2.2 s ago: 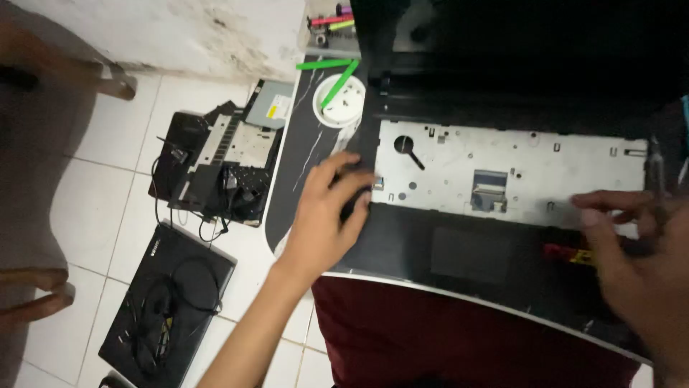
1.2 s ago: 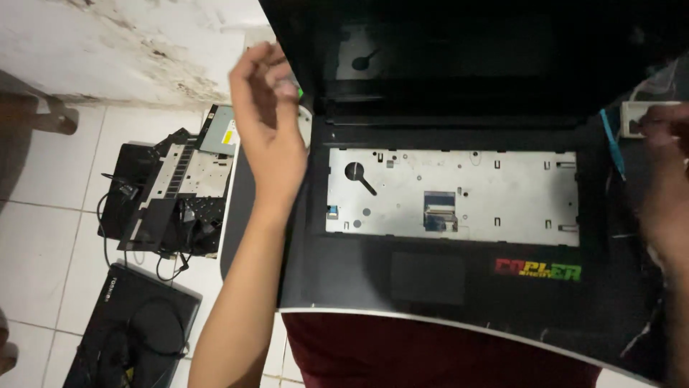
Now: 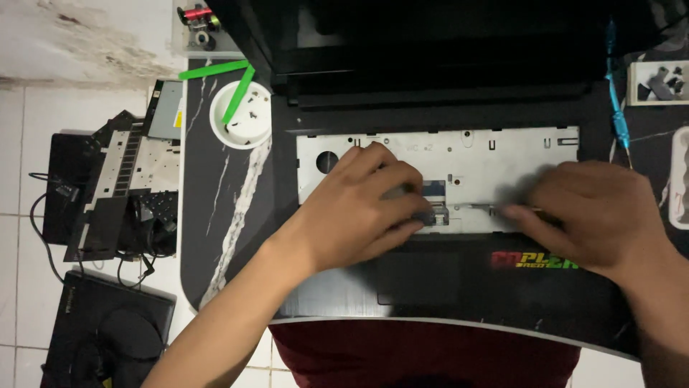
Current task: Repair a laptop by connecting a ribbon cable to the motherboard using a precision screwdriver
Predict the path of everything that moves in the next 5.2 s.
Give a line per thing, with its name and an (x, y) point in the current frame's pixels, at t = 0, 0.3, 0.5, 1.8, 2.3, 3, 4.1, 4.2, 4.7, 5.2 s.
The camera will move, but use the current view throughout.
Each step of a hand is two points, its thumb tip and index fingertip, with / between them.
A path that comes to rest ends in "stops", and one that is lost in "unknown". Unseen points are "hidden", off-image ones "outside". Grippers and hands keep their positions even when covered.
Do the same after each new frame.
left hand: (417, 219)/(422, 209) (420, 218)/(423, 213) (418, 221)/(424, 212) (420, 222)/(419, 208) (420, 226)/(421, 211) (416, 227)/(419, 208) (418, 219)/(411, 212) (417, 220)/(411, 211) (417, 220)/(411, 219) (414, 223)/(392, 229)
right hand: (516, 205)/(547, 218) (505, 208)/(544, 222) (507, 209)/(541, 222) (505, 209)/(545, 227) (504, 208)/(540, 225) (502, 210)/(538, 226) (497, 211)/(527, 225) (497, 200)/(523, 214) (500, 213)/(534, 234) (498, 215)/(539, 237)

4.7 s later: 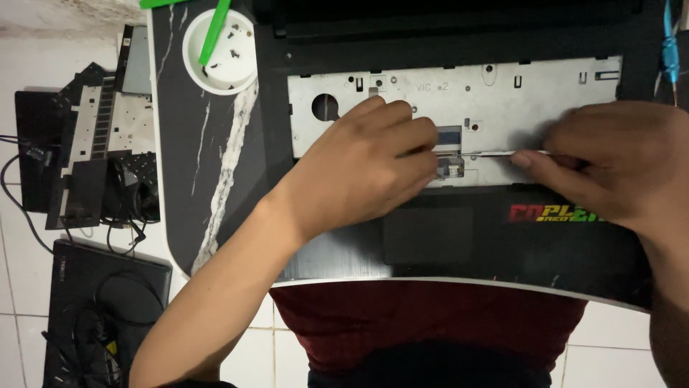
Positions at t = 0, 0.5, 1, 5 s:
thin metal precision tool: (508, 154) (506, 153) (507, 158) (547, 101)
left hand: (430, 164)/(423, 163) (426, 168)/(401, 176) (436, 189)/(419, 168) (413, 159)/(418, 149)
right hand: (524, 154)/(565, 176) (522, 156)/(569, 178) (518, 162)/(565, 184) (589, 152)/(592, 151)

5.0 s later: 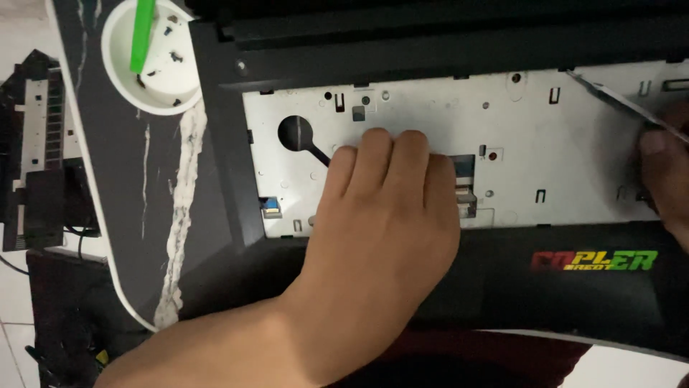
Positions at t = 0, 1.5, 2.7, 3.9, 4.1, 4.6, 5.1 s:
left hand: (426, 193)/(433, 179) (436, 185)/(433, 184) (445, 182)/(445, 174) (425, 210)/(436, 207) (421, 201)/(428, 213) (381, 176)/(410, 179) (386, 206)/(392, 206)
right hand: (648, 137)/(650, 133) (491, 215)/(486, 194) (514, 213)/(505, 203) (525, 202)/(507, 179) (520, 212)/(494, 198) (513, 210)/(490, 204) (507, 214)/(486, 209)

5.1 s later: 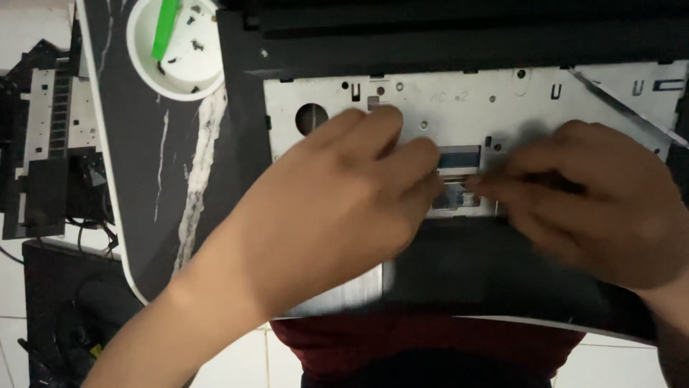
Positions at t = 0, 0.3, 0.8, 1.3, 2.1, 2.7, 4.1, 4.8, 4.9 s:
left hand: (401, 182)/(407, 183) (399, 187)/(411, 184) (418, 179)/(443, 160) (429, 189)/(447, 177) (437, 213)/(448, 177) (426, 200)/(442, 172) (426, 218)/(434, 176) (428, 220)/(435, 168) (435, 233)/(440, 188)
right hand: (507, 198)/(488, 193) (508, 207)/(479, 187) (512, 193)/(499, 165) (511, 192)/(494, 171) (513, 196)/(491, 173) stops

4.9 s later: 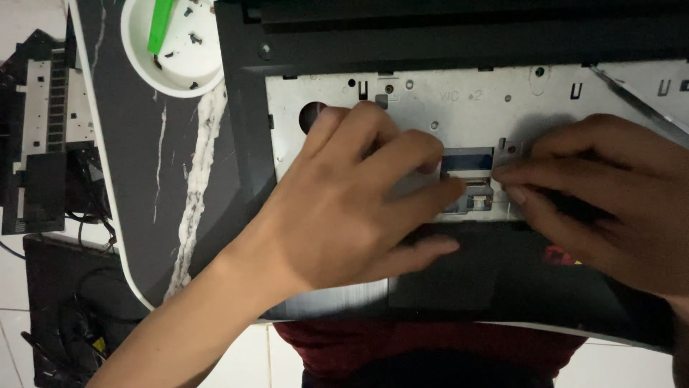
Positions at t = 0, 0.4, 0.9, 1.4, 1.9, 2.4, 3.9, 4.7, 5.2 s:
left hand: (449, 235)/(457, 188) (447, 256)/(444, 213) (452, 244)/(443, 202) (457, 237)/(444, 197) (429, 167)/(432, 124) (414, 190)/(446, 166) (419, 179)/(438, 162) (414, 169)/(459, 157) (393, 233)/(434, 218)
right hand: (526, 199)/(505, 173) (530, 202)/(507, 178) (527, 209)/(513, 184) (549, 234)/(549, 199) (539, 215)/(568, 218) (539, 202)/(565, 198) unknown

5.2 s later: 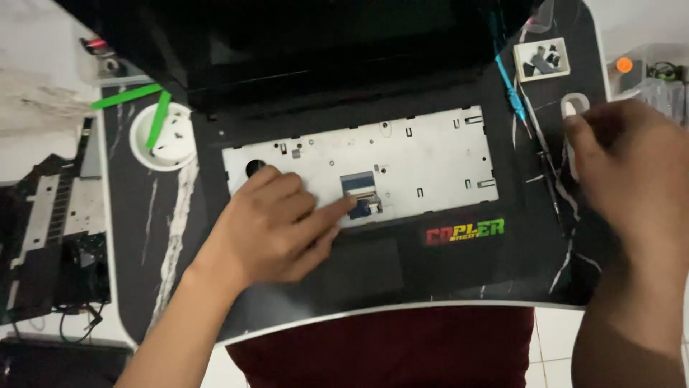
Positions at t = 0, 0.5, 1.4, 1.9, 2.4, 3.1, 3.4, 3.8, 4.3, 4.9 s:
black laptop with keyboard removed: (361, 145) (361, 145) (361, 145) (361, 145) (361, 145) (397, 122) (397, 125) (397, 120) (393, 117) (394, 106)
left hand: (328, 214)/(349, 197) (260, 236)/(251, 204) (353, 273)/(266, 214) (356, 301)/(361, 291) (359, 302)/(363, 289) (327, 300)/(251, 255) (323, 300)/(252, 256) (310, 297)/(248, 259) (290, 289)/(282, 261) (425, 286)/(446, 300)
right hand: (580, 129)/(593, 131) (628, 188)/(631, 180) (453, 258)/(478, 187) (447, 304)/(434, 280) (450, 304)/(440, 285) (531, 267)/(579, 235) (527, 273)/(593, 232) (567, 261)/(577, 249) (561, 246)/(545, 283) (559, 249)/(556, 285)

